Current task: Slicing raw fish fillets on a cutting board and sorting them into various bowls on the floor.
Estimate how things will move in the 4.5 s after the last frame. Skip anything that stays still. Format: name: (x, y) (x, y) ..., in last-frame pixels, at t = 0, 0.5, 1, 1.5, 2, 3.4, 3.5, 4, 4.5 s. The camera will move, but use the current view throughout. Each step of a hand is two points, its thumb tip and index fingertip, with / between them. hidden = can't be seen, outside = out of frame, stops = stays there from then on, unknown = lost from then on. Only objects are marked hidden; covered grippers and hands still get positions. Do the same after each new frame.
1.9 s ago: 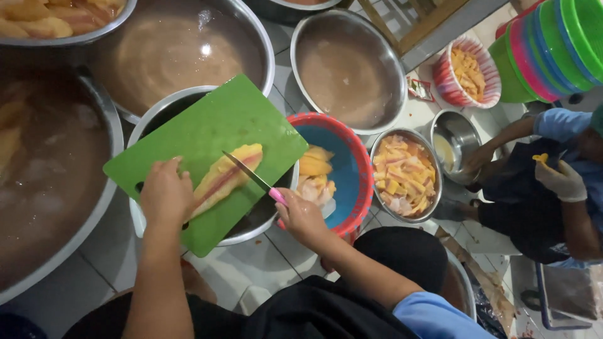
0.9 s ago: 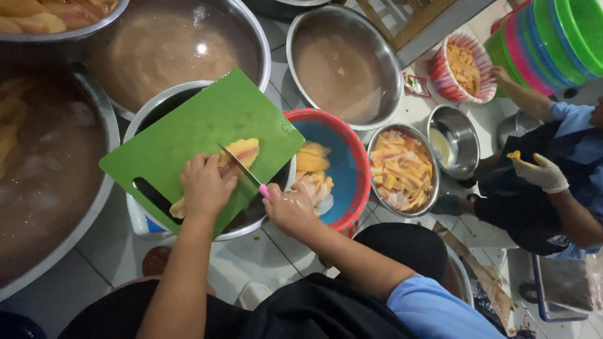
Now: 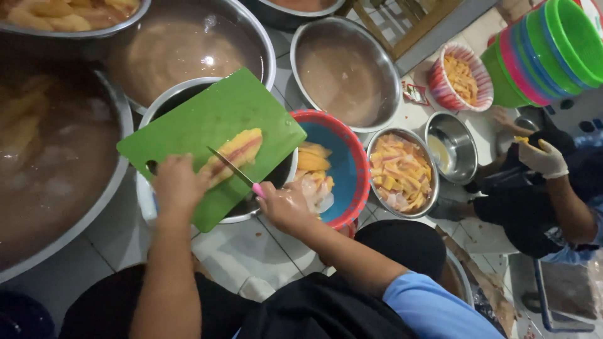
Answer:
pink-handled knife: (245, 178) (235, 178) (257, 183) (259, 109) stops
yellow fish fillet: (222, 162) (224, 163) (225, 160) (227, 165) (237, 180) (246, 186) (277, 189) (291, 189) (288, 194)
left hand: (214, 172)/(190, 160) (221, 183)/(208, 170) (212, 173)/(204, 170) (252, 185)/(229, 147) (252, 190)/(243, 166) (270, 181)/(273, 167) (297, 178)/(303, 165) (312, 188)/(312, 167) (238, 170)/(224, 144)
right hand: (259, 198)/(269, 193) (250, 196)/(253, 195) (276, 202)/(285, 197) (246, 146)/(248, 132) (257, 177)/(265, 155) (291, 178)/(290, 178) (308, 173)/(301, 173) (335, 180)/(325, 186) (311, 165)/(314, 156)

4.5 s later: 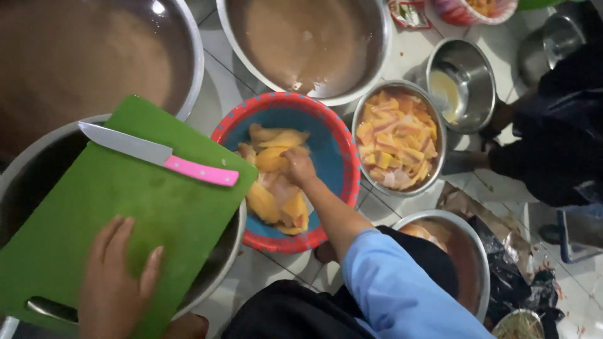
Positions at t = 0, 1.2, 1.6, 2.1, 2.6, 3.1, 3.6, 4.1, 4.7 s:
pink-handled knife: (160, 155) (160, 155) (160, 155) (160, 155) (185, 143) (484, 192) outside outside outside
yellow fish fillet with pink stripe: (275, 158) (289, 153) (234, 116) (166, 217) (151, 204) (158, 219) hidden hidden hidden
left hand: (158, 257)/(127, 224) (145, 261)/(118, 227) (129, 245)/(110, 227) (110, 221)/(138, 213) (150, 239)/(120, 222) (176, 198)/(156, 203) (446, 162)/(449, 145) (521, 127)/(508, 126) (537, 102)/(533, 103)
right hand: (282, 167)/(284, 155) (290, 161)/(298, 149) (234, 141)/(250, 107) (174, 260)/(160, 243) (216, 171)/(206, 146) (482, 218)/(482, 200) outside outside outside

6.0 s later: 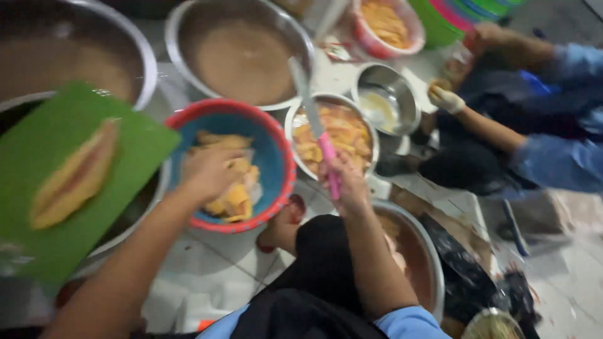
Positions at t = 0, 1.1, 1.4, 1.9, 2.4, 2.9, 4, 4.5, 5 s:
pink-handled knife: (318, 129) (74, 221) (72, 222) (58, 217) (91, 190) (60, 183) (90, 120) stops
yellow fish fillet with pink stripe: (75, 174) (46, 205) (69, 197) (58, 195) (48, 198) (46, 194) (80, 216) (81, 227) (114, 223)
left hand: (240, 173)/(244, 157) (76, 237)/(37, 215) (100, 228)/(66, 209) (87, 226)/(57, 210) (104, 217)/(55, 191) (104, 209)/(69, 185) (132, 229)/(93, 196) (149, 239)/(111, 204) (150, 234)/(115, 208)
right hand: (332, 158)/(331, 149) (129, 238)/(99, 224) (125, 238)/(93, 224) (112, 233)/(77, 218) (141, 205)/(114, 192) (111, 198)/(79, 185) (97, 183)/(87, 163) (151, 213)/(119, 190) (169, 213)/(143, 180)

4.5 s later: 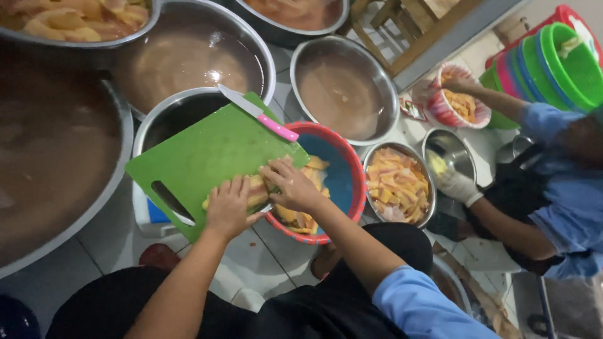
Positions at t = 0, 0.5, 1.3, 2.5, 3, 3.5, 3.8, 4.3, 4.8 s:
yellow fish fillet with pink stripe: (253, 188) (272, 194) (278, 205) (296, 176) (299, 197) (305, 186) (305, 186) (305, 186) hidden
pale yellow fish fillet: hidden hidden hidden hidden (304, 179) (304, 179) (300, 166) (308, 173) (274, 134)
left hand: (262, 217)/(246, 179) (264, 213)/(244, 183) (264, 197)/(252, 187) (248, 163)/(257, 167) (261, 180)/(249, 166) (250, 176)/(242, 160) (248, 175)/(241, 159) (249, 172)/(242, 159) (243, 155)/(250, 162)
right hand: (272, 196)/(262, 170) (277, 200)/(272, 168) (289, 198)/(295, 185) (297, 187)/(301, 172) (296, 215)/(298, 203) (314, 180)/(316, 171) (306, 170)/(313, 155) (314, 177)/(319, 174) (284, 152)/(286, 138)

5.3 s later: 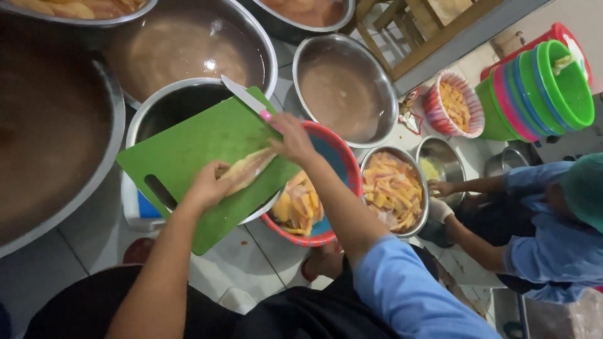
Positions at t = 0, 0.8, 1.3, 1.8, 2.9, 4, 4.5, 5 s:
pink-handled knife: (258, 107) (265, 185) (259, 179) (264, 117) (262, 111) stops
pale yellow fish fillet: (245, 170) (250, 167) (251, 162) (247, 167) (265, 178) hidden hidden hidden
yellow fish fillet: (310, 157) (310, 157) (310, 157) (310, 157) (310, 157) (310, 157) (310, 157) (306, 146)
left hand: (232, 180)/(228, 168) (246, 188)/(233, 169) (241, 185)/(231, 174) (247, 193)/(234, 175) (256, 176)/(245, 167) (256, 172)/(253, 164) (253, 169)/(251, 160) (253, 168)/(251, 161)
right hand: (267, 149)/(267, 128) (282, 206)/(275, 192) (276, 202)/(267, 183) (259, 151)/(258, 133) (278, 187)/(278, 174) (332, 180)/(338, 175) (312, 156)/(315, 153) (320, 146)/(318, 147)

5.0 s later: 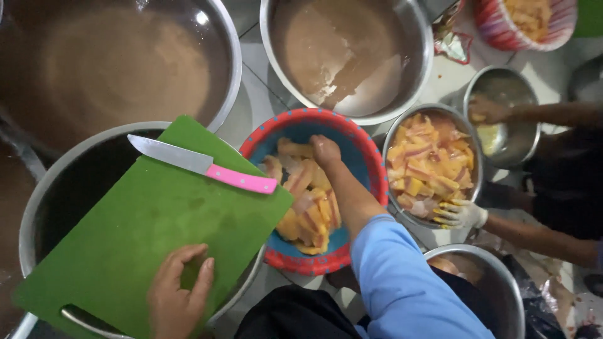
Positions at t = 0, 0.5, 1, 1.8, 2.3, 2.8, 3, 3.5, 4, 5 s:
pink-handled knife: (205, 167) (205, 167) (205, 167) (205, 167) (207, 174) (200, 283) (198, 285) (206, 292) (214, 205) (214, 205)
yellow fish fillet: (297, 149) (290, 150) (301, 145) (201, 241) (182, 256) (186, 246) (189, 242) (190, 242) (185, 256) (237, 264)
left hand: (208, 266)/(205, 253) (210, 269)/(205, 254) (199, 274)/(195, 260) (220, 252)/(192, 221) (144, 267)/(130, 242) (196, 269)/(168, 250) (197, 267)/(172, 249) (197, 266)/(173, 250) (190, 280)/(182, 266) (228, 261)/(219, 247)
right hand: (315, 145)/(313, 144) (306, 153)/(305, 148) (315, 146)/(315, 143) (211, 237)/(213, 222) (236, 183)/(226, 169) (245, 284)/(224, 270) (241, 284)/(221, 265) (241, 278)/(224, 262) (197, 224)/(184, 207) (251, 250)/(251, 242)

